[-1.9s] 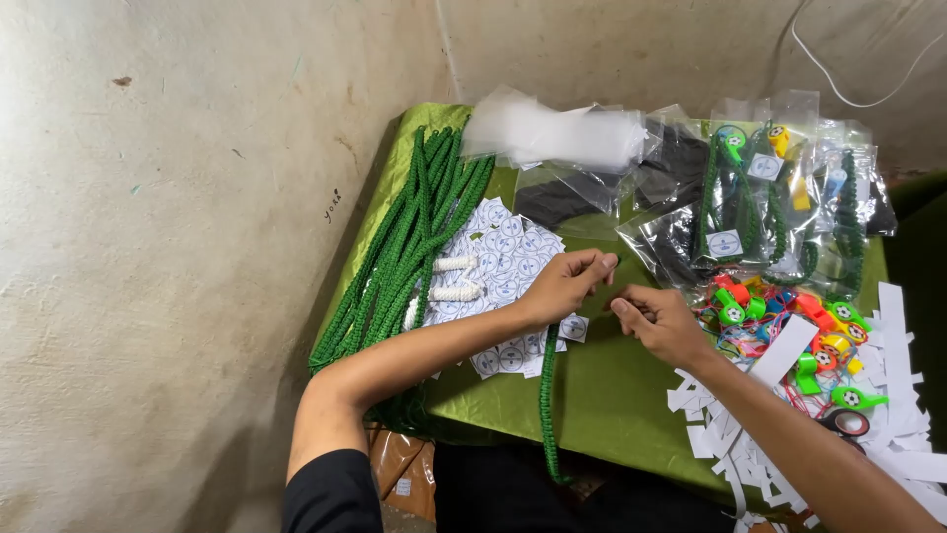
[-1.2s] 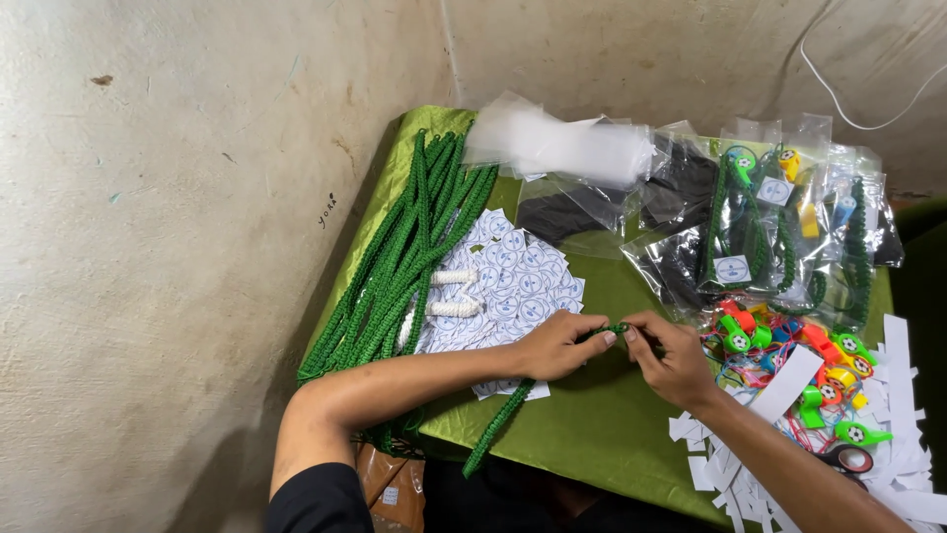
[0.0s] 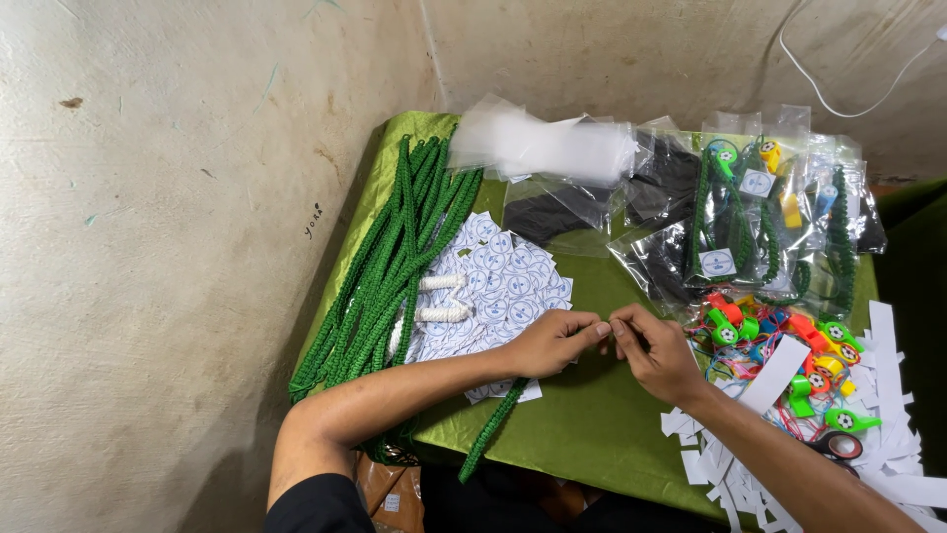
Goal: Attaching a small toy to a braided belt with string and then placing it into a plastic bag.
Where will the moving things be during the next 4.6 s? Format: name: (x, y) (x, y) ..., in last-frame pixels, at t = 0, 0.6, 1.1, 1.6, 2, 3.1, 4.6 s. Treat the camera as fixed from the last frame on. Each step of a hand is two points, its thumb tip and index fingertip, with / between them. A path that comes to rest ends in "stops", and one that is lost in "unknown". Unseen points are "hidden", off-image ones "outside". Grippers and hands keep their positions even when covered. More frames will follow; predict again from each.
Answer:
green braided belt: (493, 423) (496, 423) (499, 420) (511, 415) (520, 409) (554, 403) (579, 398)
left hand: (607, 319)/(595, 352) (602, 325)/(595, 352) (608, 323)/(601, 355) (605, 326)/(596, 358) (613, 327)/(607, 358) (612, 338)/(602, 362) (613, 346)/(601, 371)
right hand: (617, 324)/(602, 332) (622, 316)/(612, 332) (622, 311)/(611, 330) (634, 303)/(623, 322) (627, 307)/(615, 333) (620, 315)/(621, 334) (605, 326)/(608, 341)

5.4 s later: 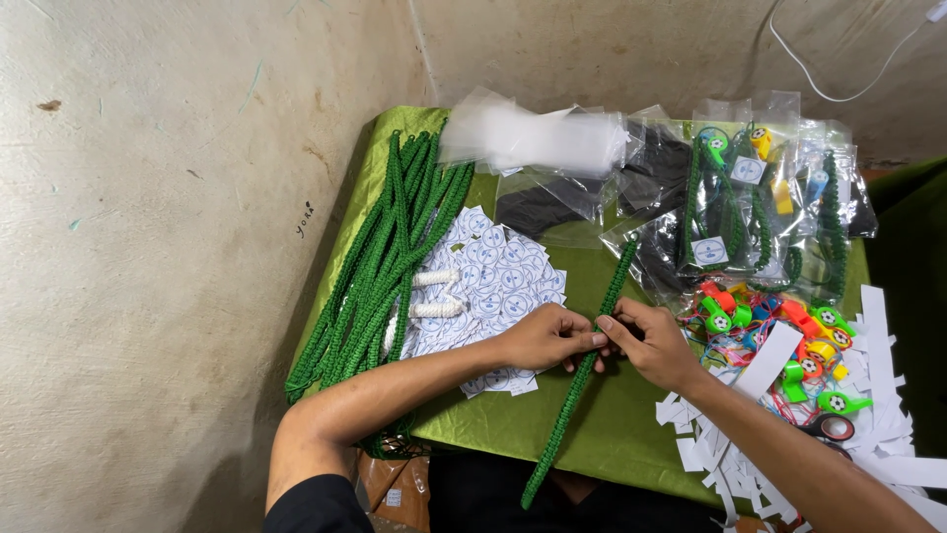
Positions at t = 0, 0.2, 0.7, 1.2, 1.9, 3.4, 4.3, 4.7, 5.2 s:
green braided belt: (577, 385) (580, 383) (586, 373) (593, 371) (595, 365) (597, 364) (608, 357) (619, 351) (607, 342)
left hand: (611, 340)/(597, 357) (602, 359)/(596, 359) (602, 330)/(592, 357) (603, 363)/(593, 364) (602, 352)/(593, 362) (604, 351)/(596, 345) (604, 363)/(609, 333) (612, 383)/(618, 377) (614, 355)/(613, 364)
right hand: (597, 321)/(602, 343) (603, 316)/(609, 340) (602, 318)/(602, 331) (616, 305)/(613, 323) (616, 301)/(617, 325) (619, 297)/(616, 324) (624, 297)/(620, 323) (655, 277)/(633, 298) (611, 308)/(608, 330)

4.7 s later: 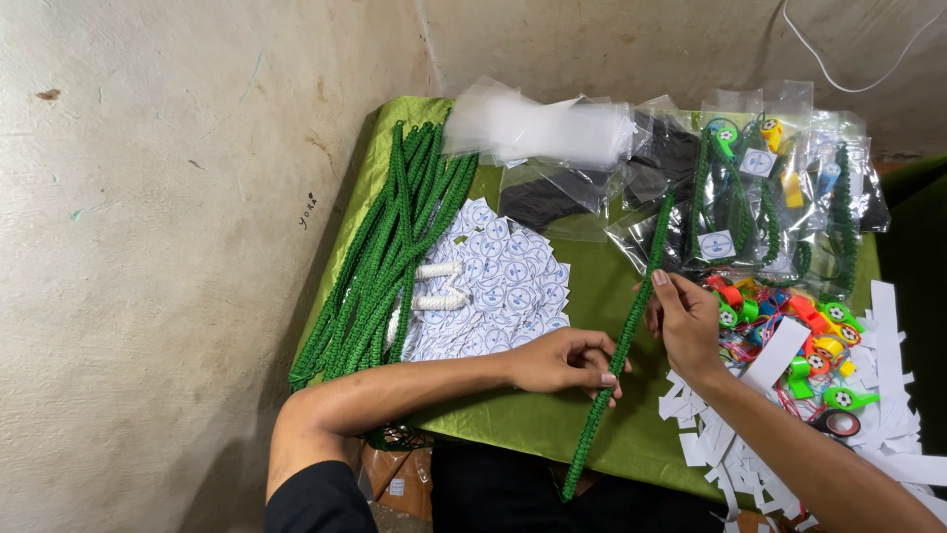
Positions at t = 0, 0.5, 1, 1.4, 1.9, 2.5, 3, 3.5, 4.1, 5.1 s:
green braided belt: (623, 345) (611, 336) (617, 323) (623, 311) (624, 309) (616, 300) (625, 271) (637, 262) (641, 246) (639, 237)
left hand: (615, 378)/(621, 371) (618, 350)/(617, 359) (612, 342)/(610, 357) (612, 351)/(607, 361) (615, 359)/(606, 366) (608, 331)/(603, 349) (610, 330)/(603, 348) (615, 361)/(606, 363) (612, 372)/(613, 355) (614, 343)/(611, 358)
right hand: (660, 271)/(638, 292) (615, 302)/(612, 325) (626, 288)/(620, 320) (626, 283)/(625, 331) (620, 292)/(625, 333) (604, 317)/(610, 336) (605, 316)/(610, 336) (621, 290)/(625, 324) (617, 295)/(621, 327) (604, 317)/(617, 330)

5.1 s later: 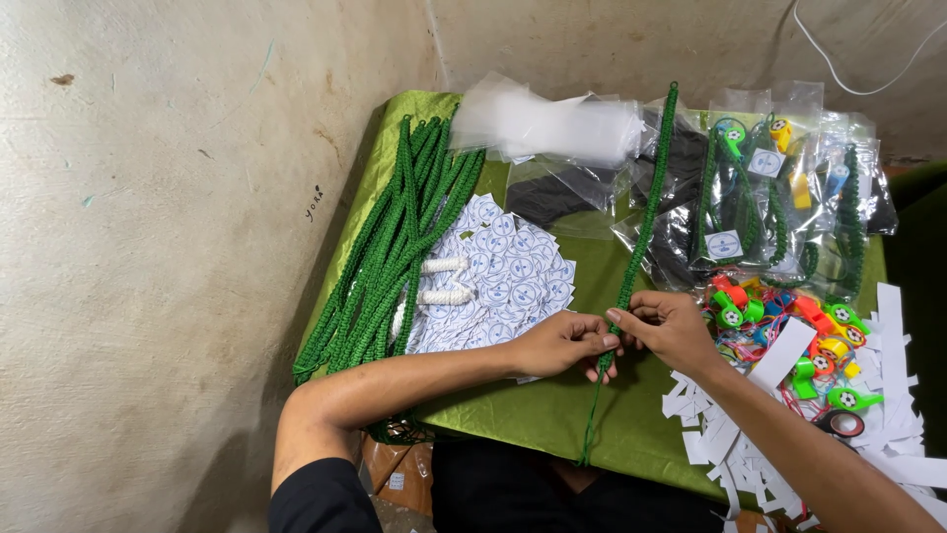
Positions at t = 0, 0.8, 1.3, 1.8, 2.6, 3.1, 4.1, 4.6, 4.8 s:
green braided belt: (647, 234) (645, 232) (642, 231) (652, 234) (634, 248) (632, 257) (624, 285) (622, 302) (621, 303)
left hand: (619, 340)/(616, 355) (613, 328)/(618, 350) (621, 349)/(613, 350) (618, 360)/(622, 348) (616, 364)/(614, 356) (613, 375)/(608, 362) (624, 365)/(612, 369) (623, 368)/(611, 369) (619, 374)/(605, 368)
right hand: (610, 313)/(622, 327) (611, 308)/(618, 323) (619, 299)/(627, 322) (634, 290)/(620, 312) (613, 309)/(622, 335) stops

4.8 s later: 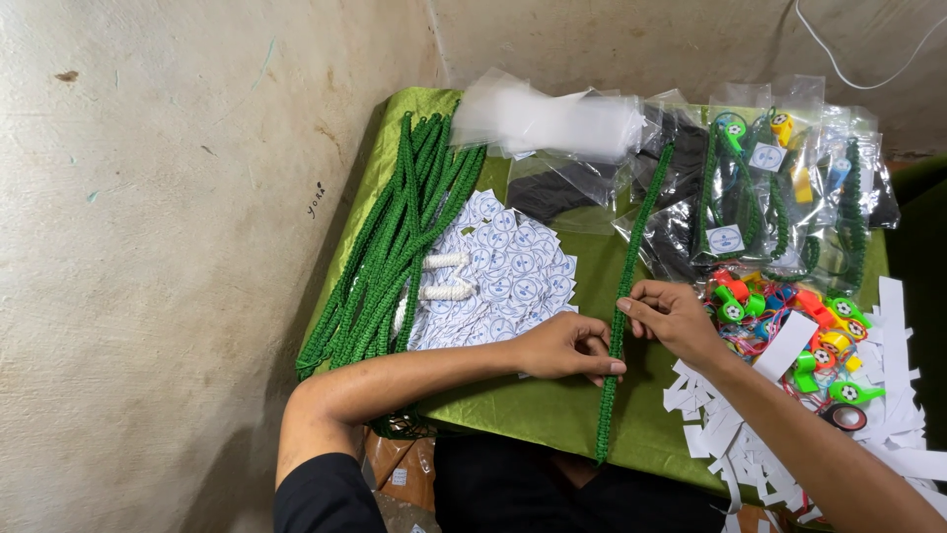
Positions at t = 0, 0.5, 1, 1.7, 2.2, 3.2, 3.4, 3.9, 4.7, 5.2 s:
green braided belt: (623, 299) (623, 315) (622, 323) (618, 346) (616, 358) (615, 372) (615, 372) (610, 382) (608, 399) (609, 402)
right hand: (620, 302)/(626, 313) (620, 303)/(630, 313) (621, 298)/(627, 306) (616, 309)/(624, 317) (623, 301)/(630, 304) (616, 311)/(623, 313) (617, 313)/(627, 314) (620, 307)/(620, 316) (616, 317)/(625, 332) (618, 314)/(621, 331)

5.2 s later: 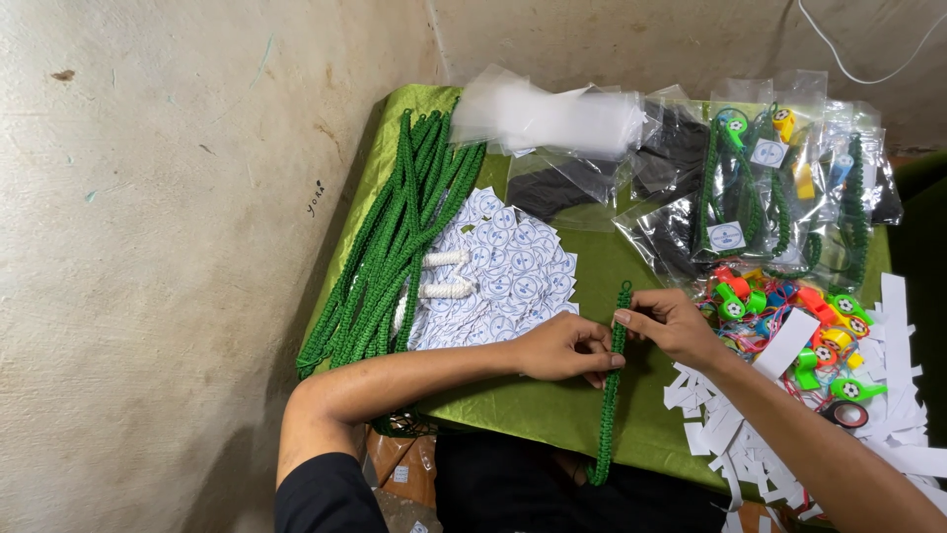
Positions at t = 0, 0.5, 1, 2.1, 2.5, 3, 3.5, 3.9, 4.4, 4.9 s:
green braided belt: (610, 400) (608, 405) (608, 408) (526, 409) stops
green soccer-ball toy whistle with red string: (732, 306) (732, 306) (732, 306) (730, 303) (715, 303) (648, 312) (610, 320) (608, 317) (606, 311) (603, 303)
left hand: (621, 362)/(614, 368) (620, 361)/(612, 370) (621, 355)/(609, 370) (612, 324)/(610, 346) (612, 325)/(612, 345) (607, 318)/(612, 322) (600, 315)/(589, 336) (597, 312)/(592, 330) (594, 309)/(592, 328) (590, 304)/(608, 312)
right hand: (619, 312)/(622, 328) (616, 310)/(621, 330) (617, 310)/(616, 323) (719, 319)/(764, 311) (713, 320)/(713, 293) (654, 328)/(636, 302) (746, 279)/(729, 272) (857, 250)/(843, 241) (882, 258)/(916, 205) (832, 227)/(836, 214)

